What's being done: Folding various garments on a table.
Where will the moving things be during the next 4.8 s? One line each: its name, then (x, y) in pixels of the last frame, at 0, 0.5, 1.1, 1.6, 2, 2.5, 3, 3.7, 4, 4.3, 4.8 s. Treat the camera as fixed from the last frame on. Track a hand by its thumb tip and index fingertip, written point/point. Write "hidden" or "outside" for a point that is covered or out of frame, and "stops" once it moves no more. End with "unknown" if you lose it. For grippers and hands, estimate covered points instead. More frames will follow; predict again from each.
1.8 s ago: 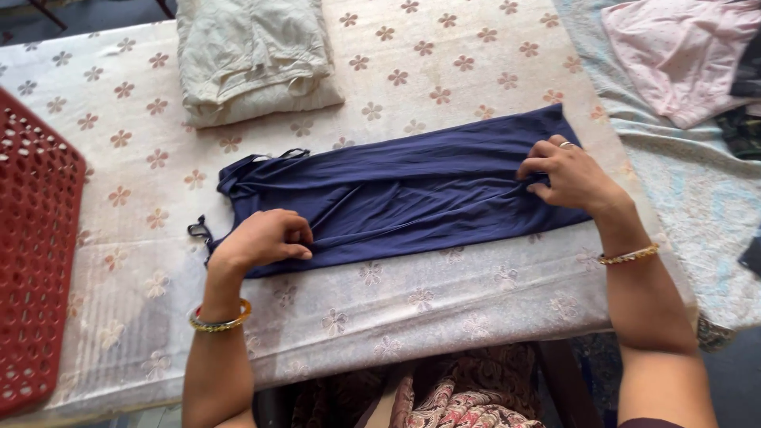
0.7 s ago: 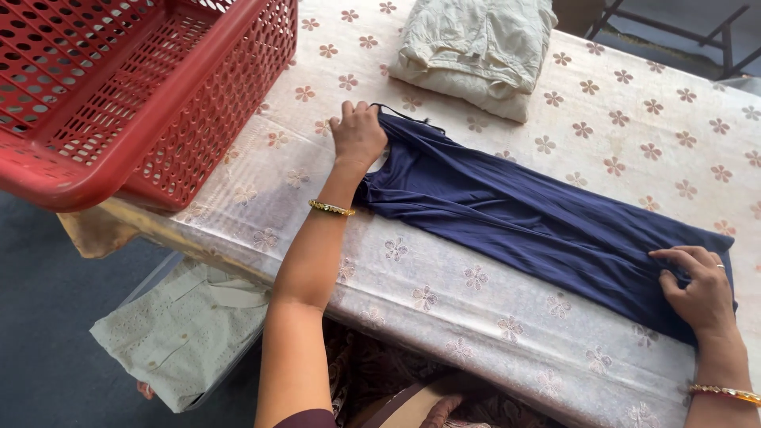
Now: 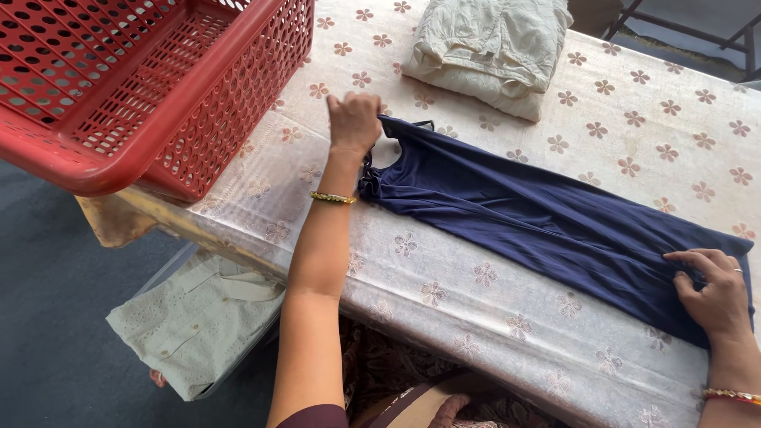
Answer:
navy blue camisole: (553, 228) (556, 232) (558, 233) (553, 236) (541, 236) (520, 224) (534, 210) (559, 217) (568, 218) (564, 213) (560, 211)
left hand: (370, 110)/(376, 113) (360, 150)/(356, 138) (404, 126)/(411, 119) (360, 105)/(361, 96) (388, 137)/(390, 116) (410, 140)/(404, 130) (414, 115)/(410, 103) (402, 177)/(399, 168) (396, 174)/(403, 153) (355, 142)/(375, 133) (350, 136)/(351, 126)
right hand: (678, 273)/(670, 260) (680, 274)/(672, 261) (682, 277)/(674, 264) (684, 278)/(677, 267) (682, 279)/(678, 268) (735, 241)/(745, 231) (750, 230)/outside (678, 243)/(676, 231) (564, 275)/(566, 243) stops

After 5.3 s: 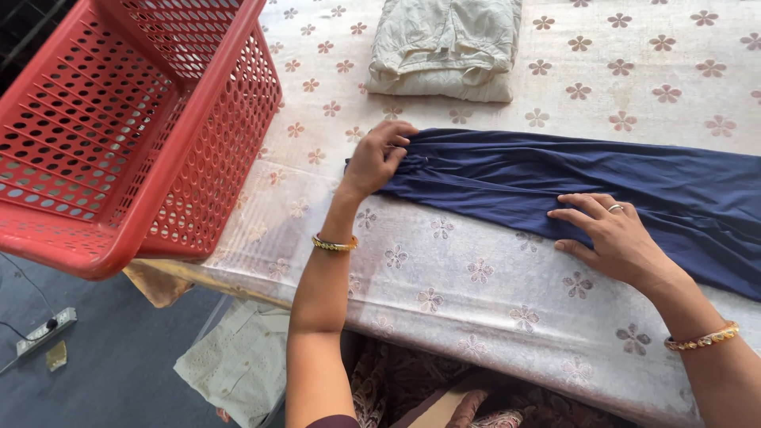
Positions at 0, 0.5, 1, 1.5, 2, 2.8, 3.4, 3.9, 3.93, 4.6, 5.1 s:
navy blue camisole: (571, 188) (574, 189) (574, 189) (573, 190) (556, 192) (552, 198) (549, 198) (562, 190) (562, 191) (575, 202) (593, 192)
left hand: (398, 145)/(406, 130) (394, 160)/(388, 133) (384, 163)/(378, 153) (377, 170)/(374, 162) (364, 163)/(360, 159) (405, 196)/(411, 183) (376, 180)/(352, 162) (397, 158)/(398, 155) (400, 158)/(401, 154) (401, 177)/(375, 164) (426, 160)/(417, 153)
right hand: (557, 247)/(554, 215) (557, 247)/(555, 215) (555, 246)/(551, 217) (475, 225)/(472, 201) (447, 179)/(452, 174) (416, 123)/(418, 120) (396, 138)/(379, 122) (422, 135)/(421, 133) (424, 133)/(424, 132) (418, 137)/(401, 122) (463, 123)/(446, 118)

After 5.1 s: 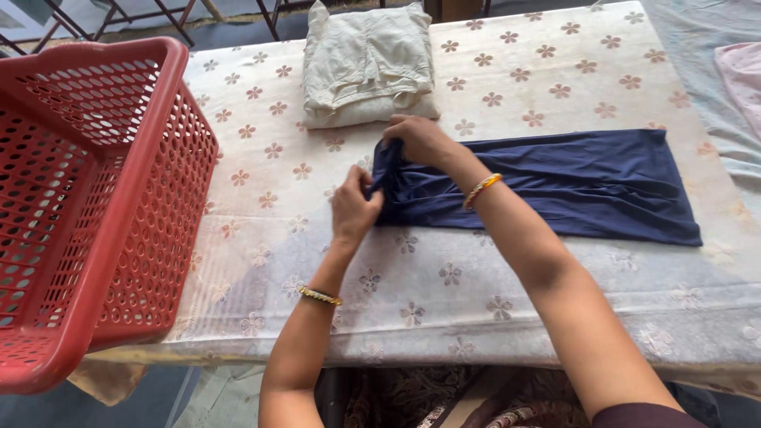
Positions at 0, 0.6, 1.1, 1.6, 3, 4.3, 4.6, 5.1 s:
navy blue camisole: (535, 187) (571, 189) (559, 183) (582, 184) (602, 185) (617, 194) stops
left hand: (377, 189)/(368, 184) (438, 175)/(422, 169) (420, 201)/(403, 196) (466, 196)/(451, 172) (646, 144)/(646, 137) (605, 173)/(617, 137) (595, 175)/(600, 140) (585, 159)/(578, 132)
right hand: (405, 147)/(388, 146) (494, 138)/(477, 135) (425, 156)/(402, 151) (487, 142)/(470, 139) (663, 235)/(664, 215) (654, 211)/(660, 179) (646, 200)/(660, 163) (656, 199)/(684, 157)

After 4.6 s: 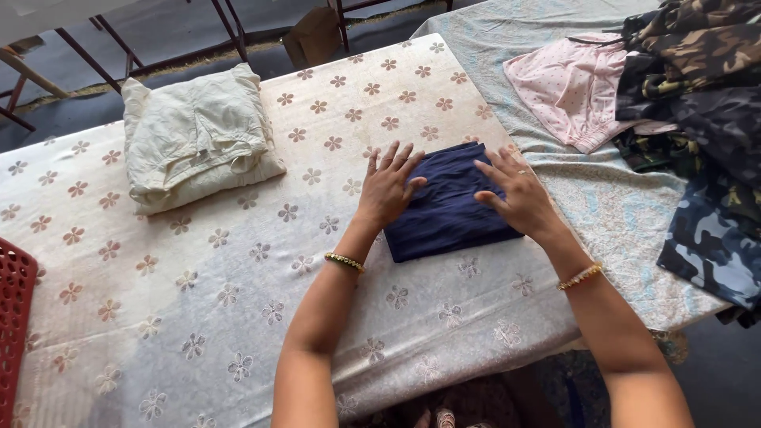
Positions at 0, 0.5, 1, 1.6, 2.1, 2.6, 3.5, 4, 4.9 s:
navy blue camisole: (449, 202) (449, 202) (449, 202) (451, 198) (446, 204) (434, 198) (459, 190) (436, 229) (424, 33)
left hand: (430, 188)/(426, 155) (421, 174)/(409, 151) (480, 174)/(471, 146) (467, 159)/(480, 138) (476, 160)/(479, 158) (499, 230)/(498, 183) (430, 194)/(431, 174) (389, 224)/(396, 208) (394, 47)/(399, 44)
right hand: (472, 201)/(473, 164) (483, 195)/(491, 153) (487, 205)/(502, 152) (492, 208)/(488, 187) (479, 198)/(484, 142) (477, 168)/(478, 162) (504, 154)/(499, 140) (508, 218)/(503, 190) (470, 27)/(463, 24)

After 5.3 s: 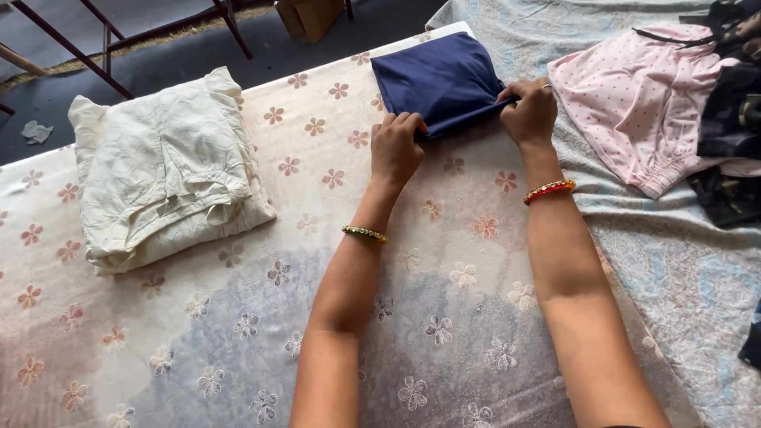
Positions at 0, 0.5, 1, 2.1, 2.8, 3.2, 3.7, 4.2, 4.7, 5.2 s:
navy blue camisole: (436, 83) (409, 139) stops
left hand: (415, 135)/(422, 133) (453, 158)/(445, 129) (451, 145)/(431, 143) (452, 164)/(439, 136) (428, 373)/(439, 324) (430, 407)/(442, 350) outside outside outside outside
right hand: (513, 102)/(500, 98) (502, 99)/(507, 75) (487, 98)/(494, 74) (451, 141)/(466, 103) (561, 367)/(563, 309) (584, 425)/(583, 364) outside outside/(382, 392) outside/(307, 410) (331, 421)/(311, 389)

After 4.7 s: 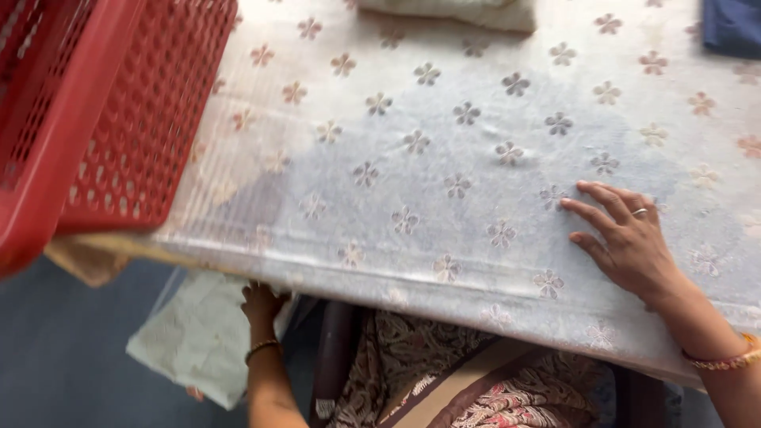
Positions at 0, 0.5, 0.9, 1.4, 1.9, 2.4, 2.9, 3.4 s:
long white fabric belt: (238, 292) (148, 299) (240, 264) (477, 176) (580, 144) (546, 112) (478, 114) (468, 122)
left hand: (281, 288)/(259, 278) (245, 320)/(234, 310) (304, 320)/(290, 275) (629, 230)/(633, 98) (608, 222)/(665, 121) (499, 72)/(515, 8) (232, 38)/(244, 1) (275, 53)/(256, 26)
right hand: (570, 239)/(563, 203) (562, 228)/(553, 196) (558, 230)/(547, 198) (567, 233)/(570, 178) (655, 166)/(750, 125) (653, 159)/(669, 146) outside outside

